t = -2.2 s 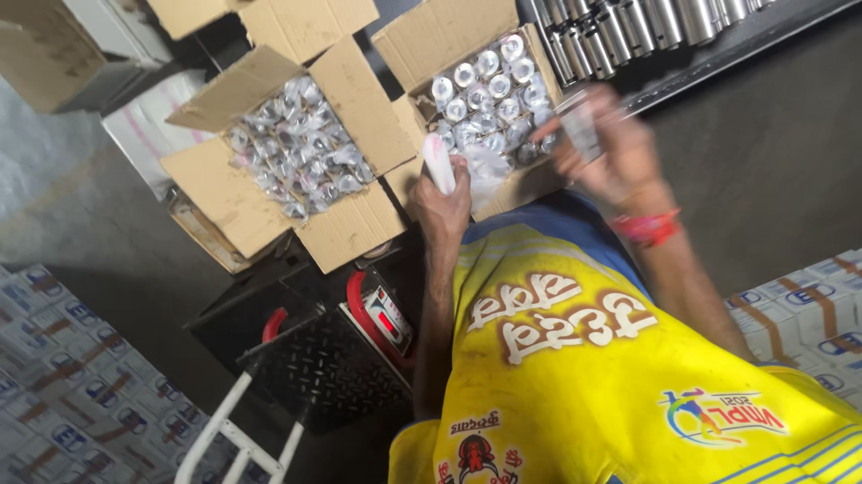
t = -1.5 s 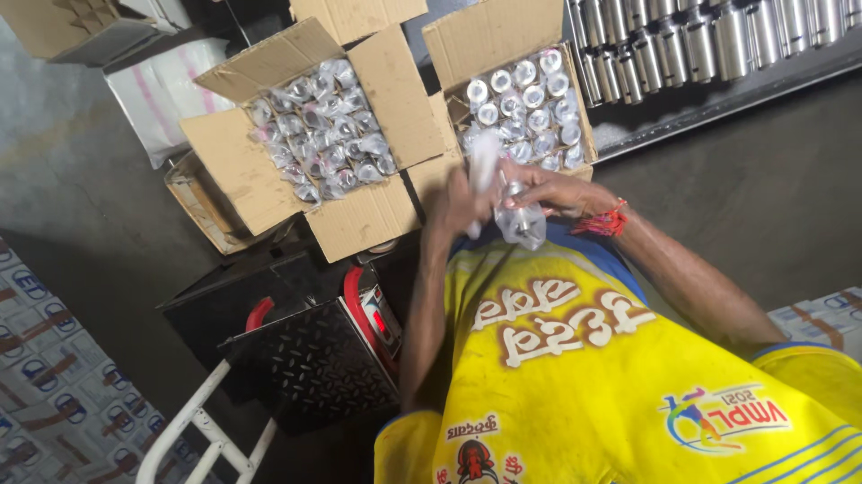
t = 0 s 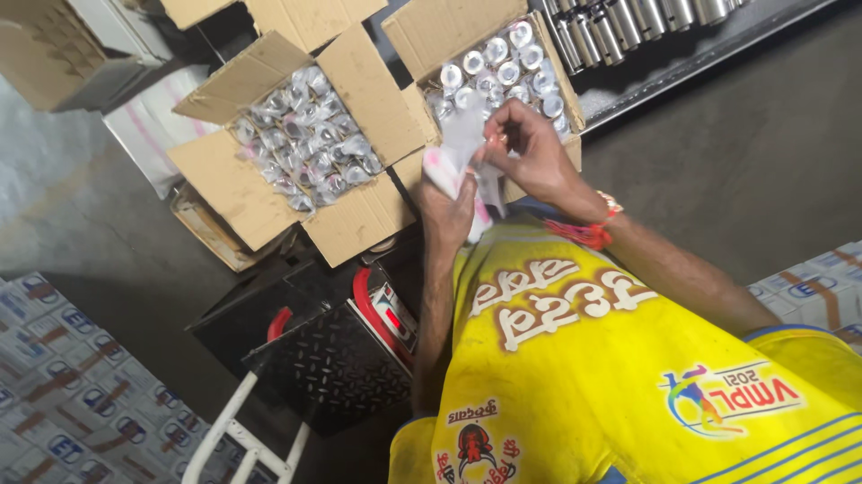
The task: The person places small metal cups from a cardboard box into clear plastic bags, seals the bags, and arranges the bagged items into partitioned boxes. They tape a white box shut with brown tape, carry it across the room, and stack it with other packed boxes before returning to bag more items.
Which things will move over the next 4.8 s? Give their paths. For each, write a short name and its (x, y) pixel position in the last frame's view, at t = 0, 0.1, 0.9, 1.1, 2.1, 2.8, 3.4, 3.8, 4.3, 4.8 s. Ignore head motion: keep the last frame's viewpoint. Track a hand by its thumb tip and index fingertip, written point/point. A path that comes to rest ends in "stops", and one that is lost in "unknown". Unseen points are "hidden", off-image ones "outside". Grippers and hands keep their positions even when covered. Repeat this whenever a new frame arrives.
bundle of clear plastic bags with pink stripe: (448, 177) (426, 171) (364, 167) (385, 165) (465, 170) (455, 108) (446, 86) (452, 91) (474, 149) (405, 209)
small clear plastic bag: (465, 134) (465, 124) (407, 150) (425, 151) (491, 155) (528, 130) (525, 153) (521, 105) (441, 70) hidden
shiny metal cylindrical cup: hidden hidden hidden hidden (510, 148) (546, 114) (544, 134) (536, 86) (442, 76) hidden
left hand: (467, 174)/(455, 158) (441, 165)/(419, 152) (389, 160)/(369, 157) (406, 160)/(401, 148) (486, 172)/(482, 164) (460, 116)/(425, 76) (463, 98)/(430, 75) (470, 92)/(453, 97) (492, 157)/(447, 122) (411, 177)/(413, 183)
right hand: (482, 154)/(495, 126) (497, 133)/(504, 126) outside outside (501, 137)/(503, 130) (546, 111)/(544, 109) (537, 132)/(540, 134) (532, 84)/(524, 81) (442, 106)/(423, 85) (383, 109)/(388, 25)

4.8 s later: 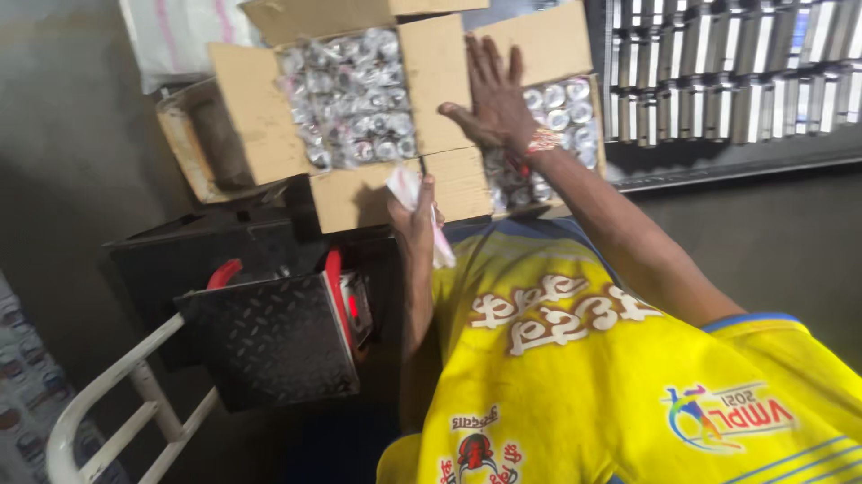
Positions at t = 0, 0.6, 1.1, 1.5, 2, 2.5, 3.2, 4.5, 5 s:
white cardboard box with brown inner flaps: (539, 145) (539, 145) (539, 145) (539, 145) (539, 145) (529, 158) (542, 169) (547, 176) (535, 177)
bundle of clear plastic bags with pink stripe: (419, 208) (403, 249) (382, 274) (390, 282) (374, 288) stops
left hand: (434, 182)/(430, 188) (411, 246)/(405, 234) (392, 261)/(398, 256) (387, 282)/(382, 274) (464, 240)/(467, 232) (487, 211)/(482, 237) (531, 130)/(507, 91) (511, 84)/(494, 85) (499, 62)/(443, 62)
right hand: (436, 111)/(468, 42) (501, 118)/(490, 94) (420, 277)/(421, 256) (402, 279)/(410, 274) (572, 196)/(577, 181) (566, 205)/(552, 208) (563, 222)/(559, 249) (559, 220)/(542, 229) (559, 217)/(548, 234)

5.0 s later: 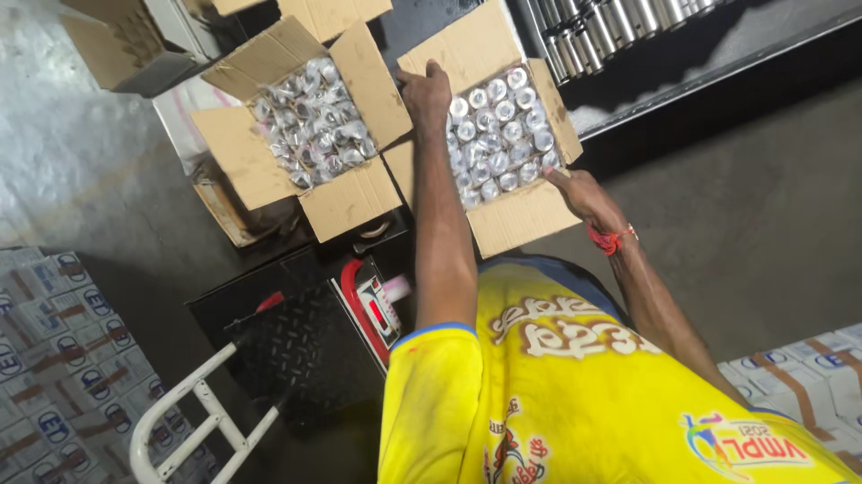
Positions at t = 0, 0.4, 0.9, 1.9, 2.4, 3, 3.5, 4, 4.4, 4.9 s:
white cardboard box with brown inner flaps: (496, 137) (498, 148) (499, 149) (505, 174) (506, 179) (495, 165) (502, 150) (492, 150) (489, 152) (482, 149)
left hand: (432, 49)/(392, 69) (508, 202)/(471, 173) (523, 209)/(494, 172) (533, 269)/(505, 232) (540, 247)/(523, 219) (571, 161)/(562, 149) (508, 151)/(487, 119) (490, 143)/(487, 134) (401, 219)/(391, 223) (502, 157)/(483, 123)
right hand: (548, 171)/(550, 193) (560, 185)/(554, 208) (566, 193)/(561, 220) (573, 201)/(570, 224) (581, 193)/(586, 211) (573, 190)/(572, 208) (563, 196)/(576, 186) (518, 106)/(522, 84) (498, 108)/(500, 92) (520, 104)/(511, 84)

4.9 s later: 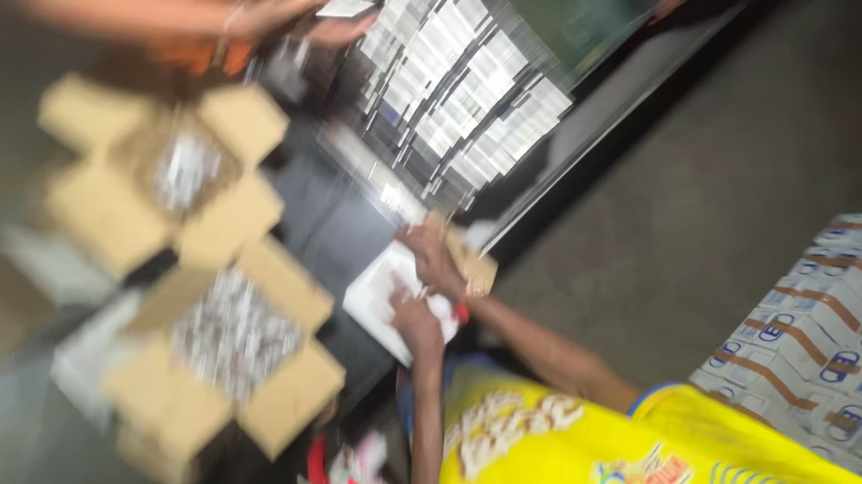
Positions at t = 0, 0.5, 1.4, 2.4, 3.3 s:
white cardboard box with brown inner flaps: (401, 298) (427, 297) (425, 313) stops
roll of brown tape: hidden hidden hidden (352, 422) (375, 312)
left hand: (423, 294)/(394, 274) (371, 264)/(365, 248) (365, 284)/(370, 283) (378, 422)/(378, 425) (375, 313)/(368, 310)
right hand: (420, 246)/(406, 233) (495, 233)/(490, 237) (451, 270)/(455, 285) (404, 318)/(416, 313) (382, 327)/(391, 296)

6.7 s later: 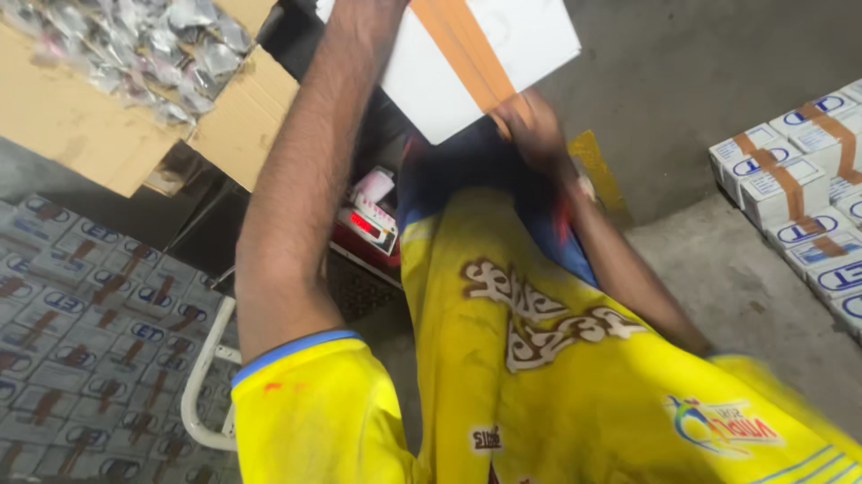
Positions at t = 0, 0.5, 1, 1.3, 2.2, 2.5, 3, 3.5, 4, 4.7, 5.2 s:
white cardboard box with brown inner flaps: (465, 47) (443, 9) outside outside outside outside (470, 96) (320, 299) (305, 321) stops
right hand: (500, 116)/(498, 107) outside outside (520, 23)/outside outside outside outside (289, 302)/(293, 266) (238, 207)/(266, 192) outside (440, 10)/outside

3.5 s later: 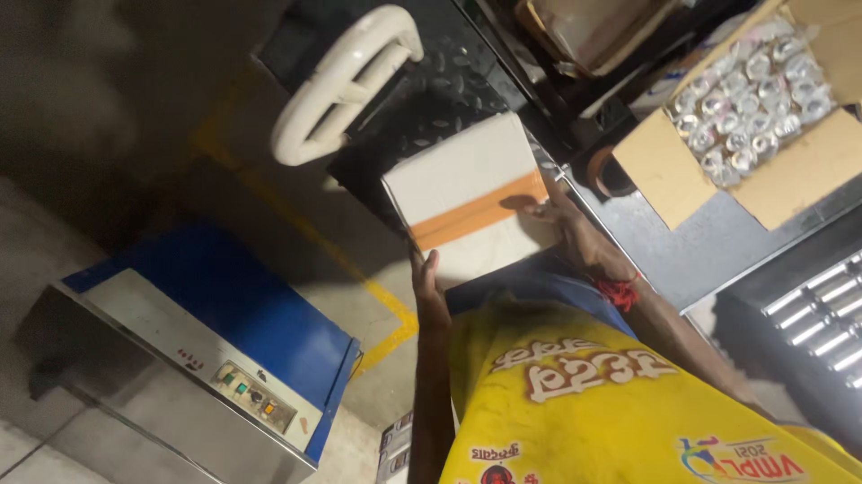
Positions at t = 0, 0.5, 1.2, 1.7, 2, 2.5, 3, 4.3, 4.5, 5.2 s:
white cardboard box with brown inner flaps: (474, 204) (475, 201) (475, 201) (475, 201) (475, 201) (475, 206) (504, 202) outside outside outside
left hand: (431, 263)/(422, 240) (369, 261)/(385, 249) (471, 363)/(468, 374) (385, 295)/(386, 291) (353, 230)/(346, 208) (372, 143)/(370, 108) unknown
right hand: (548, 209)/(516, 179) (648, 181)/(608, 177) (652, 334)/(643, 329) (671, 281)/(664, 274) (610, 203)/(605, 191) (517, 96)/(511, 83) (481, 135)/(468, 106) outside outside unknown

